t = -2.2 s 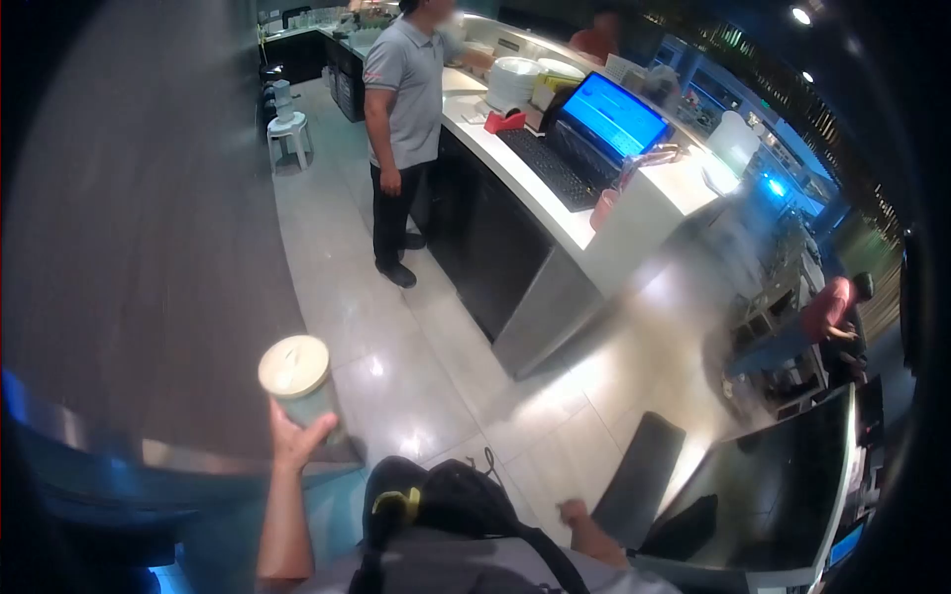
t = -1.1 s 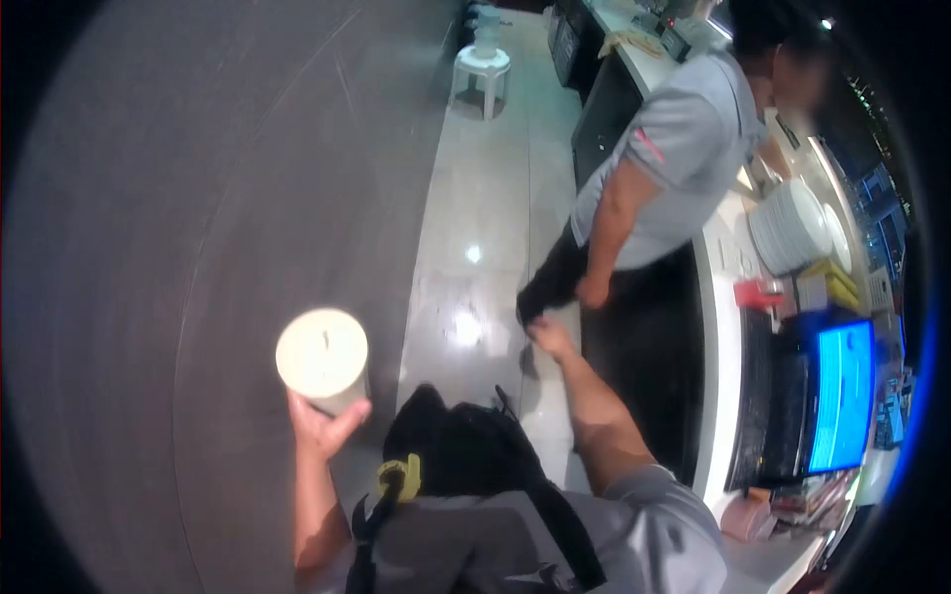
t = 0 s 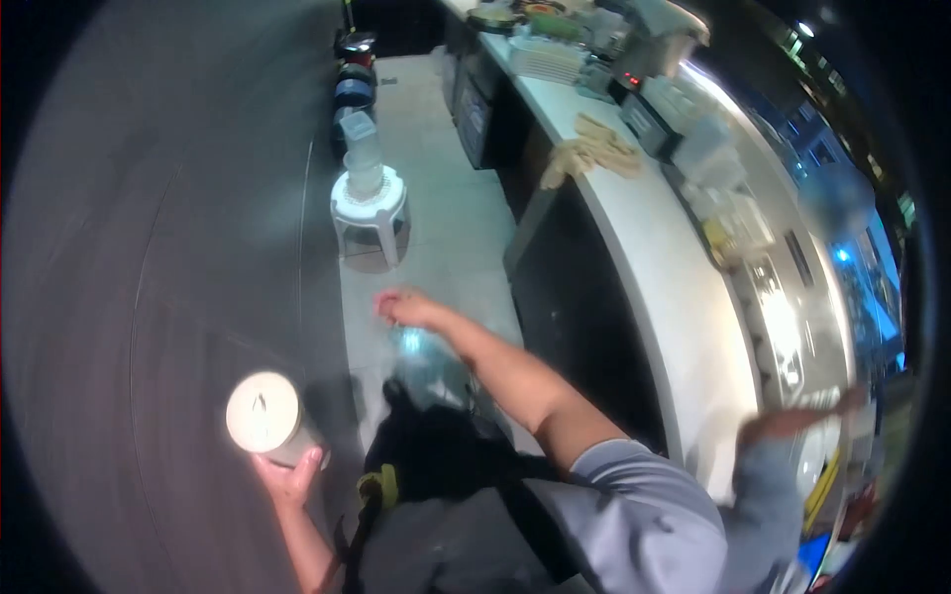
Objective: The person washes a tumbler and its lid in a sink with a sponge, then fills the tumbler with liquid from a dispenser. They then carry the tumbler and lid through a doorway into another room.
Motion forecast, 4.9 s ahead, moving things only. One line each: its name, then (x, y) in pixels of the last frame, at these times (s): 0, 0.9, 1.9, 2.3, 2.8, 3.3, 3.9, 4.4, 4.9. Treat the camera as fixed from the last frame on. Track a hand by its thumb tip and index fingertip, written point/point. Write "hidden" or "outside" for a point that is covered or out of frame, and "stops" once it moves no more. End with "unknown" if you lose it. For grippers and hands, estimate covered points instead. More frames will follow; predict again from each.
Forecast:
cream tumbler: (284, 432) (392, 48) (393, 0) outside outside outside outside outside outside
round cream tumbler lid: (263, 411) (366, 52) (385, 4) outside outside outside outside stops
left hand: (314, 451)/(266, 418) (397, 54)/(372, 57) (399, 6)/(386, 3) outside outside outside outside outside outside
right hand: (379, 308)/(374, 305) (448, 35)/(444, 39) outside outside outside outside outside outside outside

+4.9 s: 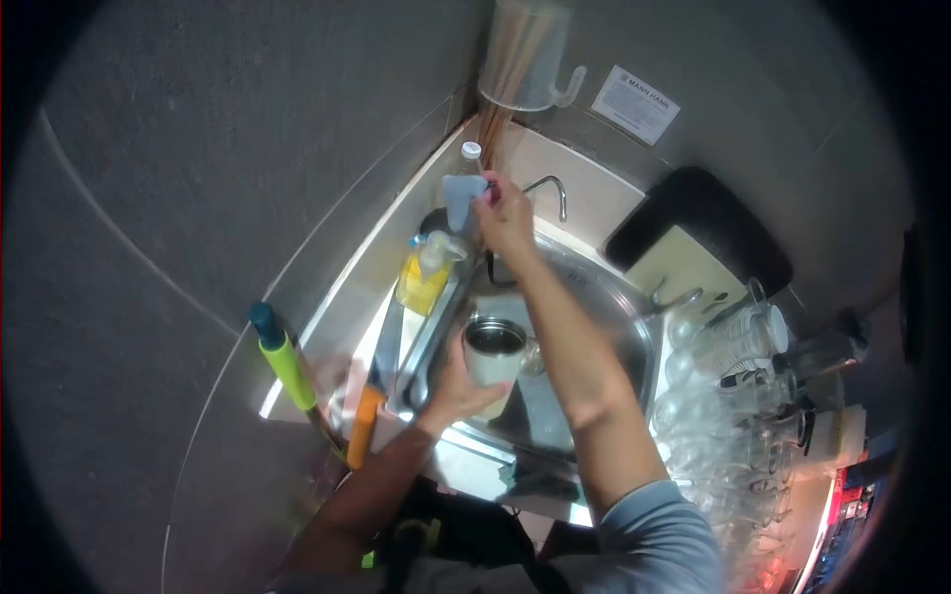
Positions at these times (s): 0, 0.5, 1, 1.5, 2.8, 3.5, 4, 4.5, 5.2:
cream tumbler: (493, 353) (522, 341) (506, 372) (510, 384) (556, 365) (612, 363) (618, 363) (618, 363) (631, 341)
blue sponge: (465, 200) (576, 336) (542, 345) (461, 266) (601, 365) (638, 366) (653, 399) (645, 427) (640, 426)
left hand: (506, 385)/(471, 328) (522, 368)/(503, 308) (496, 389)/(500, 357) (440, 285)/(458, 235) (535, 394)/(550, 327) (595, 382)/(604, 334) (661, 304)/(671, 292) (625, 337)/(638, 318) (617, 356)/(612, 311)
right hand: (475, 204)/(484, 180) (594, 338)/(593, 325) (528, 349)/(544, 328) (487, 239)/(464, 249) (609, 356)/(613, 348) (639, 375)/(656, 355) (654, 407)/(673, 385) (644, 426)/(659, 405) (642, 429)/(658, 409)

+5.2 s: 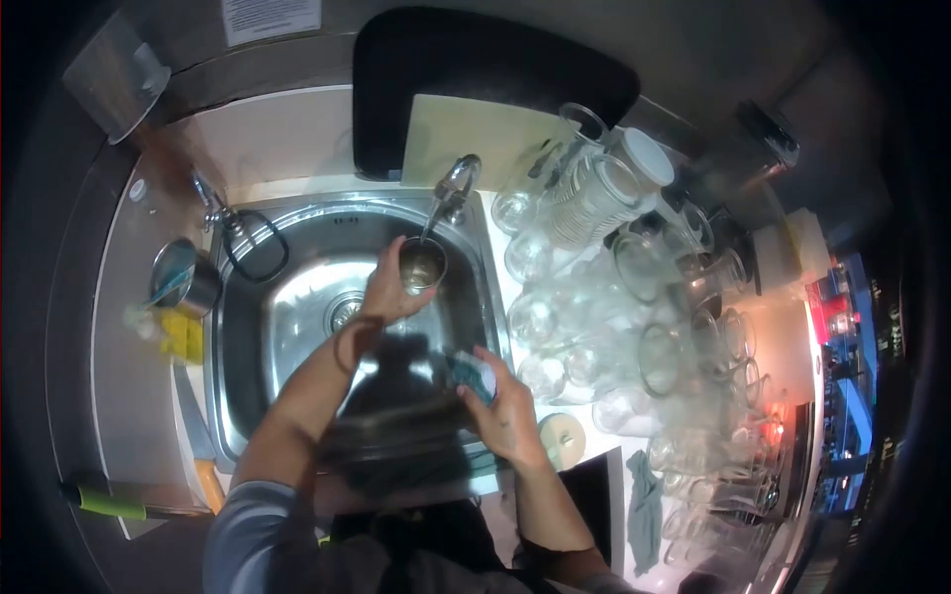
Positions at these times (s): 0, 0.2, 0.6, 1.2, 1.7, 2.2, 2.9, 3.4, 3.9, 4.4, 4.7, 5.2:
cream tumbler: (421, 267) (418, 269) (413, 258) (404, 288) (407, 287) (358, 343) (333, 369) (333, 375) (306, 332) (316, 398) (268, 330) (313, 399)
blue sponge: (473, 376) (478, 373) (474, 374) (465, 373) (448, 395) (364, 344) (357, 275) (330, 275) (313, 341) (344, 281) (278, 357) (344, 279)
left hand: (427, 286)/(394, 237) (422, 289)/(393, 236) (422, 277)/(389, 227) (385, 255)/(421, 261) (414, 250)/(420, 255) (340, 329)/(377, 333) (324, 348)/(349, 335) (312, 346)/(319, 320) (292, 334)/(317, 319) (298, 380)/(329, 348) (261, 330)/(290, 312) (314, 390)/(330, 340)
right hand: (465, 388)/(480, 350) (470, 384)/(484, 346) (467, 387)/(481, 349) (458, 388)/(472, 348) (446, 405)/(457, 360) (356, 348)/(365, 305) (322, 297)/(334, 269) (307, 290)/(329, 262) (306, 339)/(321, 293) (302, 303)/(311, 281) (273, 363)/(273, 314) (304, 313)/(326, 282)

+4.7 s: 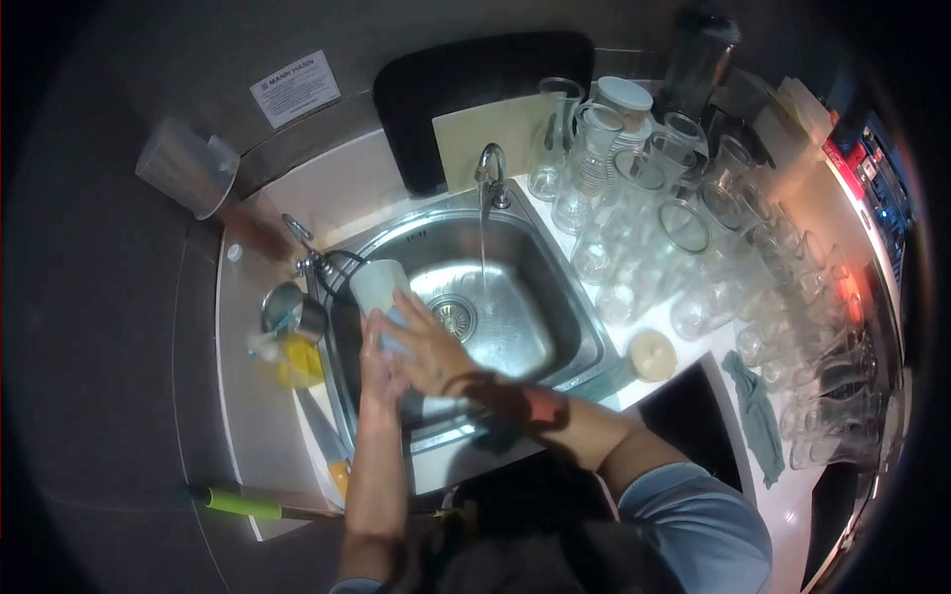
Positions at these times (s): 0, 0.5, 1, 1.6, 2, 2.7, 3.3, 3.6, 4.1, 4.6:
cream tumbler: (383, 301) (429, 327) (421, 336) (409, 338) (435, 359) (422, 346) (386, 322) (408, 329) (406, 332) (449, 342)
blue sponge: (394, 331) (429, 252) (478, 266) (452, 320) hidden hidden hidden hidden hidden hidden
left hand: (376, 313)/(394, 299) (429, 333)/(432, 303) (376, 348)/(381, 330) (359, 328)/(368, 316) (394, 314)/(405, 312) (373, 298)/(385, 293) (354, 299)/(374, 290) (381, 294)/(398, 293) (385, 294)/(402, 293) (434, 303)/(426, 301)
right hand: (390, 337)/(383, 299) (408, 282)/(417, 263) (455, 247)/(474, 245) (444, 339)/(438, 328) (438, 373)/(408, 361) (399, 358)/(381, 334) (414, 387)/(403, 372) (421, 372)/(417, 358) (442, 386)/(430, 380) (425, 342)/(413, 332)

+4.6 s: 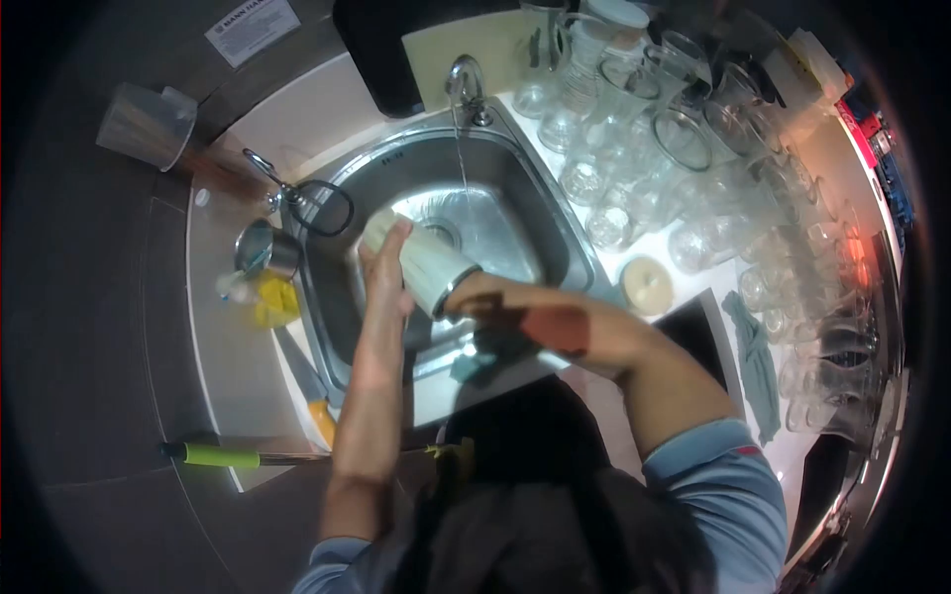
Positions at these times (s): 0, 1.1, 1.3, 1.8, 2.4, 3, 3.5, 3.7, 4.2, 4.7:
cream tumbler: (421, 266) (403, 247) (431, 256) (417, 278) (372, 279) (452, 291) (437, 310) stops
round cream tumbler lid: (646, 285) (646, 285) (646, 285) (646, 285) (646, 285) (646, 285) (633, 269) (460, 263) (356, 300) (329, 334)
blue sponge: hidden (424, 217) (409, 183) (364, 212) (255, 244) (255, 244) (255, 244) (255, 244) (255, 244) (237, 230)
left hand: (402, 224)/(396, 223) (378, 261)/(383, 225) (407, 278)/(410, 239) (389, 282)/(392, 262) (357, 291)/(351, 268) (454, 313)/(448, 262) (479, 266)/(485, 246) (436, 247)/(458, 222) (353, 302)/(359, 289) (299, 329)/(304, 317)
right hand: (395, 267)/(384, 257) (381, 226)/(381, 193) (374, 203)/(384, 180) (324, 250)/(321, 219) (433, 158)/(429, 161) (580, 259)/(594, 237) (609, 288)/(637, 243) (447, 289)/(458, 229) (360, 321)/(360, 284) (234, 237)/(240, 212)

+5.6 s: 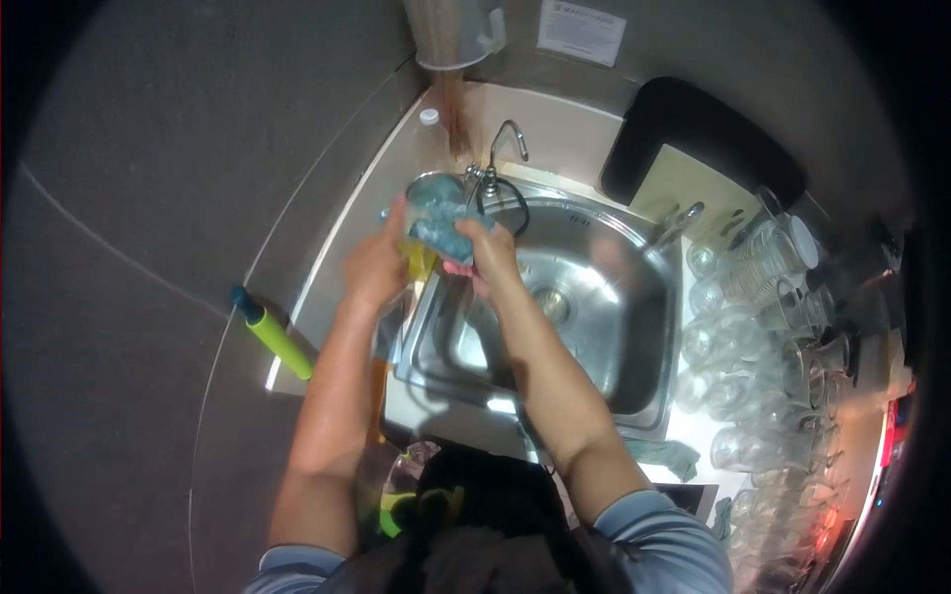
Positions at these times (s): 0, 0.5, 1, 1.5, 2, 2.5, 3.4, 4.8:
round cream tumbler lid: (504, 298) (529, 285) (571, 284) (549, 289) (551, 295) (565, 276) (506, 314) hidden
blue sponge: (443, 232) (540, 262) (601, 276) (556, 285) (569, 254) (587, 284) (447, 189) (447, 189)
left hand: (399, 260)/(393, 204) (525, 297)/(531, 277) (560, 278)/(567, 259) (563, 265)/(572, 269) (550, 257)/(574, 255) (564, 280)/(571, 258) (508, 300)/(506, 289) (662, 267)/(665, 247)
right hand: (463, 224)/(462, 219) (539, 274)/(545, 263) (599, 280)/(609, 272) (575, 287)/(575, 274) (571, 285)/(580, 267) (578, 287)/(595, 274) (492, 186)/(484, 201) (667, 235)/(656, 233)

